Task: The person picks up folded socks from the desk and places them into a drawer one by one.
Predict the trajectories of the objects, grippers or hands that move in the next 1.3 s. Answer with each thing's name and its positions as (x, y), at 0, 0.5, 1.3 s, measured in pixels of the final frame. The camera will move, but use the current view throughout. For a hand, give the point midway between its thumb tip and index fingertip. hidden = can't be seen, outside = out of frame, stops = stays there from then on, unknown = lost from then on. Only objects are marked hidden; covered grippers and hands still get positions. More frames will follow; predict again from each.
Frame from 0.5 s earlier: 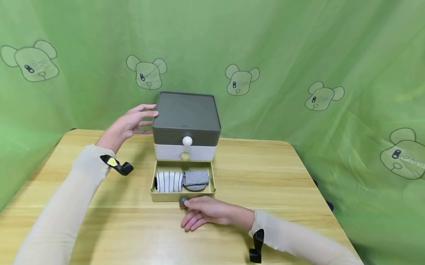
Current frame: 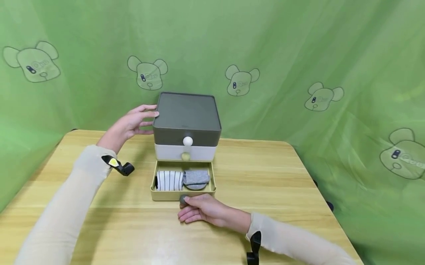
yellow drawer with dark green knob: (183, 186) (183, 179) (184, 168)
right hand: (193, 202) (193, 193) (194, 175)

